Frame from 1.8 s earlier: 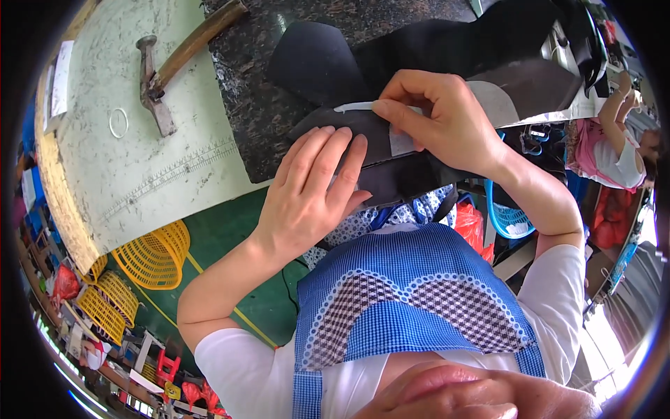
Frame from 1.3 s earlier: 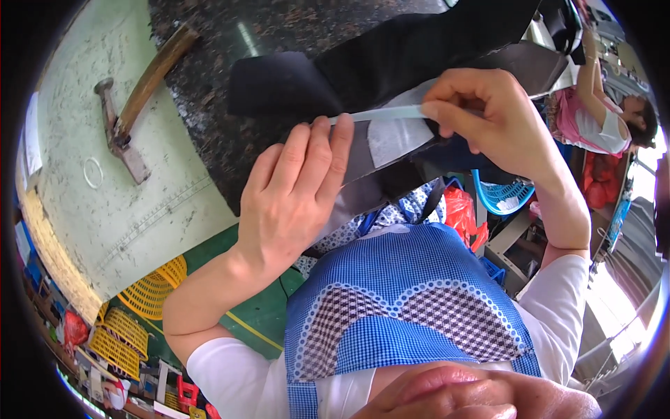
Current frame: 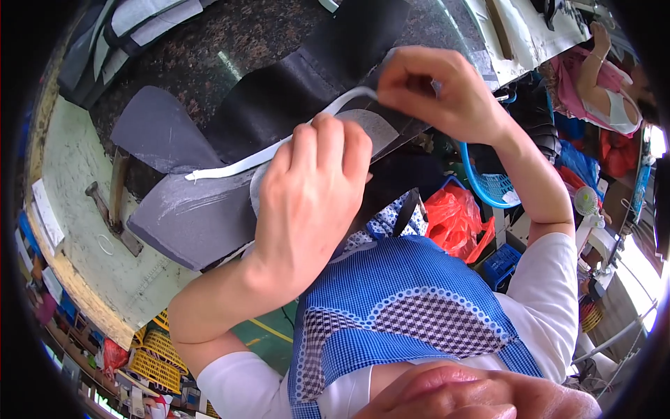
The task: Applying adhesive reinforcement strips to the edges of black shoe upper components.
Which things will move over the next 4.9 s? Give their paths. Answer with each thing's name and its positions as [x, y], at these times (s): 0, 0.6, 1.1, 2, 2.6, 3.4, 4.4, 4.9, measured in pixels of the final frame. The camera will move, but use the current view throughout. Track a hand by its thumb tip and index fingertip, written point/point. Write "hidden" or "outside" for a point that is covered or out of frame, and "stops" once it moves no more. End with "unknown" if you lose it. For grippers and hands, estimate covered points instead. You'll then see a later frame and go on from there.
black shoe upper with grey lining: [304, 131] [302, 118] [304, 124] [303, 148] [315, 162] [305, 169] [358, 210] [358, 210]
black shoe upper with grey lining: hidden hidden hidden hidden hidden hidden outside [272, 143]
white reinforcement strip: [285, 145] [287, 143] [311, 119] hidden hidden hidden hidden hidden
left hand: [346, 174]/[339, 128] [363, 171]/[347, 99] [286, 112]/[241, 87] [322, 170]/[320, 177] [224, 207]/[233, 181] [230, 247]/[216, 207] [144, 66]/[147, 34] [273, 233]/[288, 215]
right hand: [390, 99]/[393, 89] [383, 65]/[393, 57] [396, 94]/[383, 61] [422, 119]/[398, 88] [360, 183]/[336, 154] [363, 184]/[340, 170] outside [563, 4]/outside

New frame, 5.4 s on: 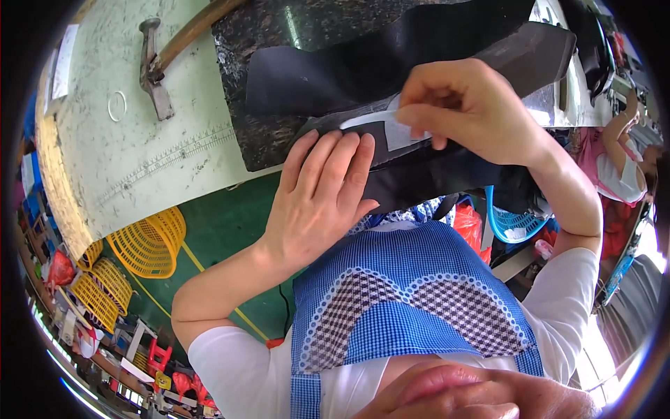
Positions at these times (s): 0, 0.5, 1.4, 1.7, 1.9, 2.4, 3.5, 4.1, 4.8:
black shoe upper with grey lining: [408, 79] [404, 86] [399, 66] [391, 67] [397, 65] [407, 67] [431, 81] [414, 73] [405, 92]
white reinforcement strip: [393, 115] [401, 98] [392, 72] [380, 77] [388, 76] [420, 66] hidden hidden hidden
left hand: [365, 203]/[366, 142] [353, 179]/[368, 130] [398, 128]/[411, 94] [423, 123]/[438, 77] [441, 131]/[456, 74] [438, 42]/outside [394, 82]/[394, 63] [387, 78]/[377, 49] [308, 107]/[328, 76]
right hand: [409, 111]/[412, 115] [426, 94]/[438, 85] [479, 71]/[479, 66] [472, 61]/[486, 57] [477, 58]/[484, 57] [478, 83]/[479, 50] [464, 86]/[457, 72] [449, 62]/[443, 48] [435, 120]/[442, 87]

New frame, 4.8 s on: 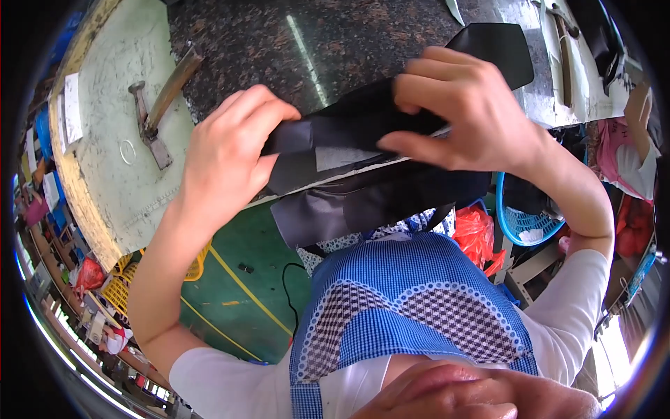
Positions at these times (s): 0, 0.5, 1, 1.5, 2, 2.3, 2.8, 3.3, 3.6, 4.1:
black shoe upper with grey lining: [366, 120] [351, 135] [356, 130] [348, 130] [363, 129] [364, 131] [367, 125] [373, 186] [403, 193] [403, 193]
left hand: [279, 146]/[290, 116] [248, 166]/[275, 132] [273, 165]/[276, 146] [283, 144]/[276, 114] [246, 149]/[273, 126] [227, 165]/[263, 136] [303, 225]/[316, 154] [224, 80]/[225, 63] outside [304, 16]/[308, 12]
right hand: [404, 143]/[407, 108] [380, 158]/[329, 133] [396, 158]/[402, 137] [323, 120]/[330, 103] [368, 154]/[321, 131] [354, 169]/[324, 147] [429, 145]/[411, 131] [385, 221]/[388, 211] [465, 94]/[470, 79] [567, 6]/[556, 6]

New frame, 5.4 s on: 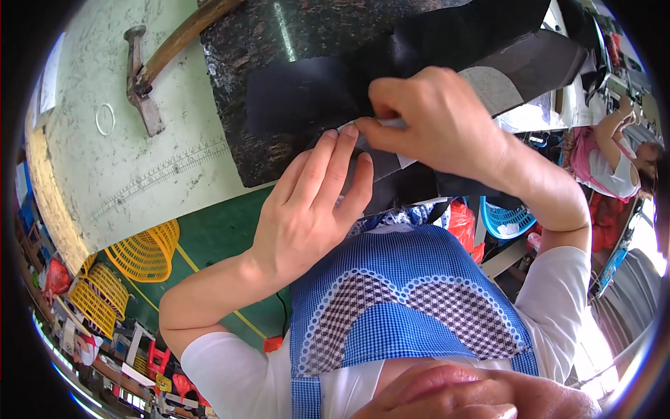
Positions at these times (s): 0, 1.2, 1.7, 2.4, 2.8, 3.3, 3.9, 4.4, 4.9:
black shoe upper with grey lining: [419, 68] [404, 66] [427, 68] [406, 97] [431, 82] [410, 103] [405, 104] [406, 145] [431, 183]
white reinforcement strip: [387, 124] [380, 79] [411, 69] [323, 104] [305, 75] hidden hidden hidden hidden
left hand: [349, 189]/[361, 154] [422, 135]/[447, 78] [417, 45]/outside [433, 128]/[431, 117] [398, 95]/[402, 87] [295, 115]/[322, 86] [235, 140]/[285, 96] [343, 39]/[315, 11] unknown
right hand: [378, 124]/[398, 112] [470, 64]/[478, 64] [464, 96]/[471, 58] [487, 73]/[480, 50] [455, 106]/[452, 87] [433, 131]/[442, 94] [393, 141]/[347, 119] [416, 181]/[420, 170] [532, 48]/[530, 43]

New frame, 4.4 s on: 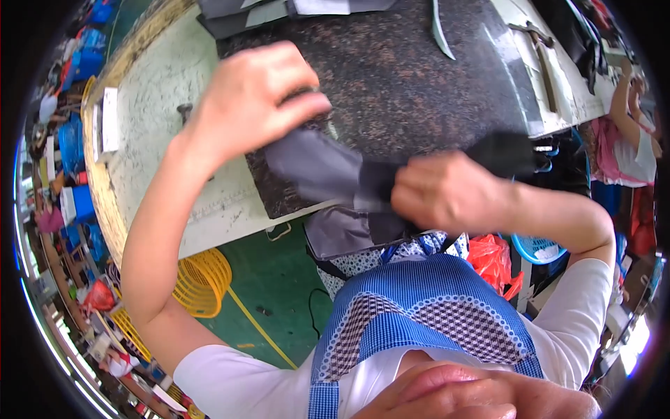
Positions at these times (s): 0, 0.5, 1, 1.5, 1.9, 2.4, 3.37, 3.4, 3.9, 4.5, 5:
black shoe upper with grey lining: [398, 178] [425, 208] stops
black shoe upper with grey lining: hidden outside [375, 118] [369, 123] [386, 119] [380, 127] [375, 115] [376, 114] [385, 109] [408, 103] [386, 141]
white reinforcement strip: hidden hidden hidden [436, 125] [364, 159] [384, 138] [358, 128] [357, 127] [366, 124] [407, 103] hidden
left hand: [325, 103]/[303, 85] [252, 1]/outside [379, 174]/[393, 159] [338, 199]/[337, 173] [366, 235]/[356, 192] [369, 219]/[353, 164] [419, 161]/[422, 108] [422, 162]/[423, 108] [431, 160]/[431, 107] [389, 101]/[373, 83] [428, 164]/[421, 152]
right hand: [416, 209]/[417, 198] [512, 56]/[510, 52] [566, 36]/[545, 32] [448, 124]/[453, 131] [359, 166]/[364, 162] [412, 128]/[420, 123] [447, 98]/[459, 93] [449, 97]/[461, 92] [455, 92]/[461, 89] [466, 96]/[458, 81] [463, 98]/[458, 81]

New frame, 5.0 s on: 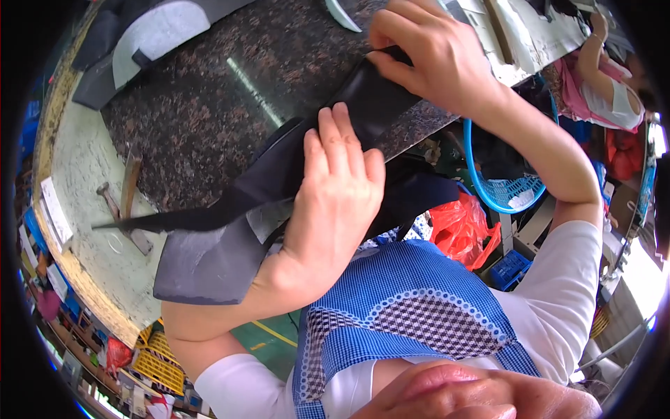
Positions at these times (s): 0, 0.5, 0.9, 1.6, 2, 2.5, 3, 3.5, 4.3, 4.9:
black shoe upper with grey lining: [298, 157] [291, 140] [289, 167] [296, 170] [292, 172] hidden hidden hidden hidden hidden
stack of folded black shoe uppers: [403, 204] [403, 204] [403, 204] [403, 204] [403, 204] [373, 201] [324, 207] [381, 254] outside outside
pile of grey-lined shoe uppers: [152, 37] [152, 37] [152, 37] [152, 37] [152, 37] [152, 37] [152, 37] [152, 37] outside outside
left hand: [356, 166]/[343, 154] [262, 153]/[251, 136] [223, 201]/[226, 174] [205, 243]/[207, 203] [304, 231]/[300, 188] [332, 229]/[335, 225] [352, 246]/[326, 221] [411, 292]/[390, 226] [150, 32]/outside unknown
right hand: [385, 73]/[375, 54] [348, 111]/[338, 101] [332, 177]/[313, 143] [306, 203]/[255, 201] [350, 167]/[331, 160] [533, 111]/[524, 77] [378, 215]/[362, 188] [425, 307]/[366, 194] unknown

